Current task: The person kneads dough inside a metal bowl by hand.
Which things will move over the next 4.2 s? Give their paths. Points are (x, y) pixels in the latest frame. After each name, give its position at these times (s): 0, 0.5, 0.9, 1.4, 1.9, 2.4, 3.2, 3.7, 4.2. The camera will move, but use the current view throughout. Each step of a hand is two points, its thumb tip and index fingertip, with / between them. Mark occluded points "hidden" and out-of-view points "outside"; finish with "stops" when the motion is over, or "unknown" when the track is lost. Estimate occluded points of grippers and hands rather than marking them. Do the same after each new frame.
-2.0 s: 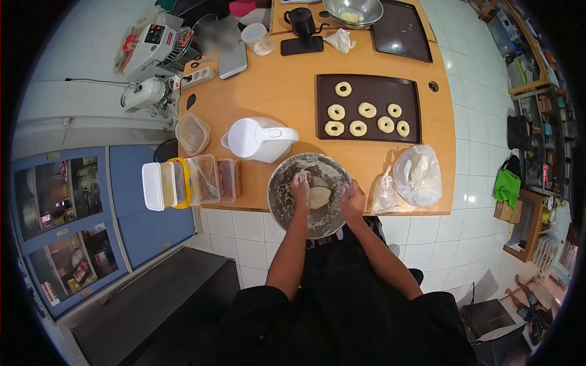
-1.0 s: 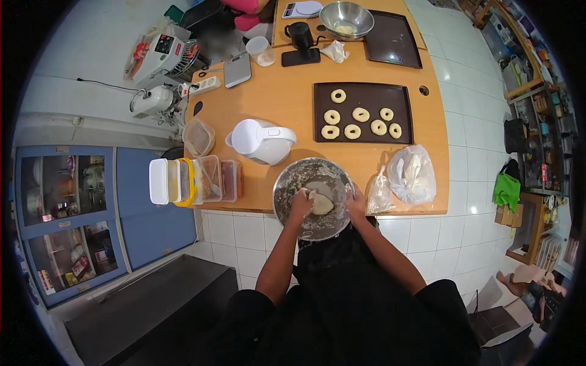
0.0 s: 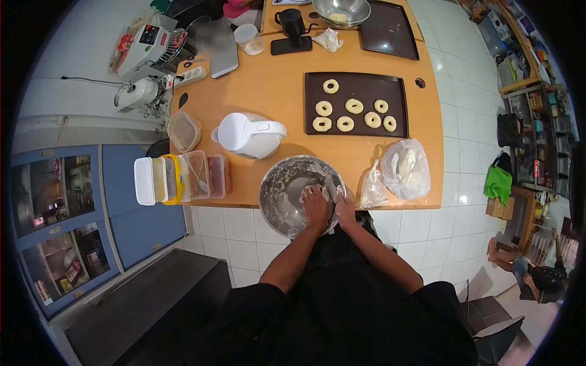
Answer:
large floury metal mixing bowl: (302, 197) (304, 185) (305, 183) (303, 187) (304, 190) stops
lump of pale dough: (320, 193) (315, 185) (315, 192) (316, 198) (302, 210) (309, 189) (309, 191) (308, 197) (307, 201)
left hand: (326, 198)/(316, 190) (318, 187)/(308, 174) (317, 187)/(315, 174) (319, 207)/(320, 191) (304, 205)/(299, 201) (315, 194)/(304, 182) (302, 168)/(302, 169) (309, 202)/(304, 186) (305, 205)/(299, 195)
right hand: (340, 190)/(338, 185) (338, 193)/(341, 194) (337, 181)/(343, 172) (339, 186)/(340, 175) (340, 194)/(342, 180) stops

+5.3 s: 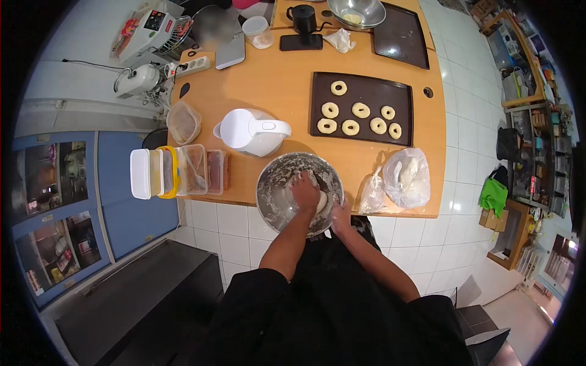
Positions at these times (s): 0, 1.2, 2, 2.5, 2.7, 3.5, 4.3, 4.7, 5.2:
lump of pale dough: (318, 199) (317, 207) (311, 195) (314, 193) (313, 194) (311, 198) (307, 202) (310, 209) (321, 201)
left hand: (316, 185)/(304, 173) (320, 215)/(316, 199) (317, 198)/(306, 190) (319, 181)/(307, 168) (317, 175)/(307, 166) (302, 204)/(296, 189) (301, 204)/(301, 191) (305, 215)/(309, 199) (323, 205)/(313, 191)
right hand: (334, 195)/(332, 191) (336, 197)/(337, 189) (334, 200)/(336, 192) (333, 199)/(335, 193) (334, 200)/(337, 193) (335, 197)/(341, 188) stops

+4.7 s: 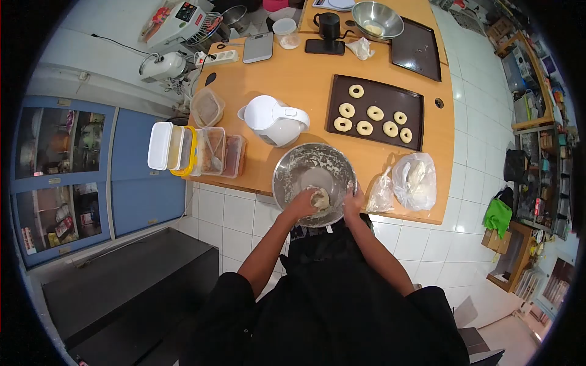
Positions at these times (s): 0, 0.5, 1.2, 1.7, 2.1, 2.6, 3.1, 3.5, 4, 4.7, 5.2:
lump of pale dough: (320, 199) (331, 193) (327, 184) (322, 189) (327, 193) (322, 208) (323, 186) (327, 187) (320, 186) (315, 208) (316, 207)
left hand: (315, 205)/(319, 190) (332, 198)/(324, 183) (331, 186)/(322, 169) (324, 184)/(317, 167) (327, 198)/(326, 179) (318, 206)/(314, 200) (328, 189)/(317, 180) (331, 178)/(319, 165) (314, 166)/(313, 161) (318, 192)/(315, 186) (313, 213)/(320, 197)

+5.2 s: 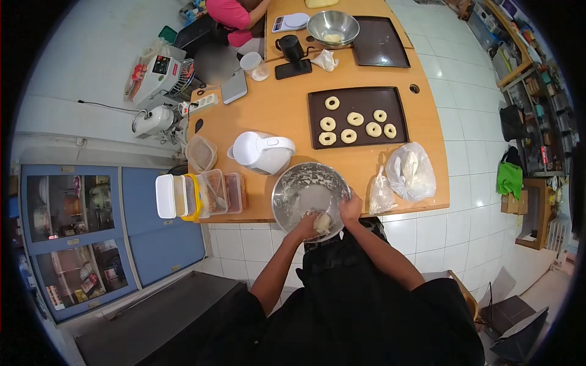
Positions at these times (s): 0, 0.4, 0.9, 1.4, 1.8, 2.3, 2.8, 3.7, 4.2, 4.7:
lump of pale dough: (321, 222) (318, 212) (320, 204) (329, 203) (315, 199) (317, 202) (314, 205) (315, 203) (325, 205) (326, 207)
left hand: (320, 229)/(323, 212) (314, 212)/(317, 202) (316, 217)/(317, 193) (326, 206)/(328, 194) (314, 205)/(309, 194) (316, 214)/(310, 199) (318, 210)/(305, 195) (320, 206)/(319, 197) (320, 210)/(319, 192) (324, 211)/(325, 199)

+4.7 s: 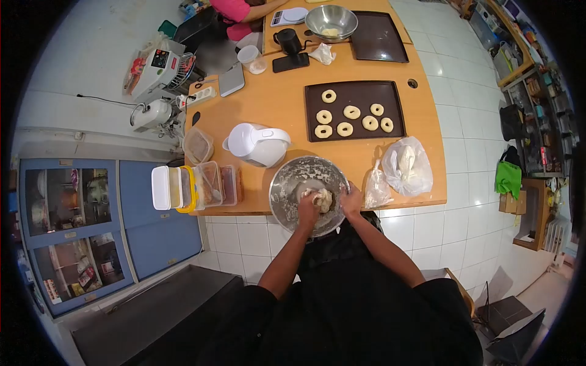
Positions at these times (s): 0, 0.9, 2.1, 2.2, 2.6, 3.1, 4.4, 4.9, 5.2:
lump of pale dough: (321, 199) (323, 190) (322, 196) (324, 198) (321, 197) (326, 208) (322, 196) (320, 200) (318, 212)
left hand: (319, 204)/(320, 192) (320, 195)/(324, 183) (320, 211)/(321, 189) (320, 213)/(326, 194) (322, 208)/(324, 184) (326, 212)/(328, 197) (324, 178)/(319, 174) (322, 207)/(320, 191) (313, 216)/(312, 206)

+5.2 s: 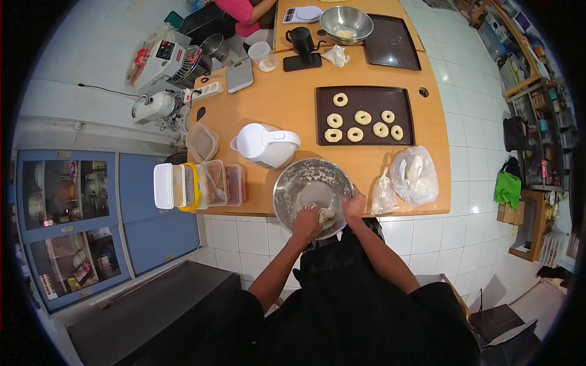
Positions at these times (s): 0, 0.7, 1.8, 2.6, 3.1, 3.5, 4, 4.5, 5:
lump of pale dough: (325, 217) (324, 211) (317, 200) (325, 201) (325, 202) (328, 193) (327, 190) (324, 187) (325, 193)
left hand: (320, 221)/(320, 211) (321, 205)/(315, 193) (307, 199)/(301, 189) (328, 206)/(322, 194) (323, 196)/(313, 184) (334, 198)/(322, 189) (331, 193)/(318, 181) (323, 176)/(316, 167) (326, 194)/(327, 181)
right hand: (347, 191)/(349, 183) (346, 191)/(348, 184) (347, 191)/(349, 185) (345, 193)/(348, 186) (348, 196)/(353, 191) (350, 198)/(355, 193) stops

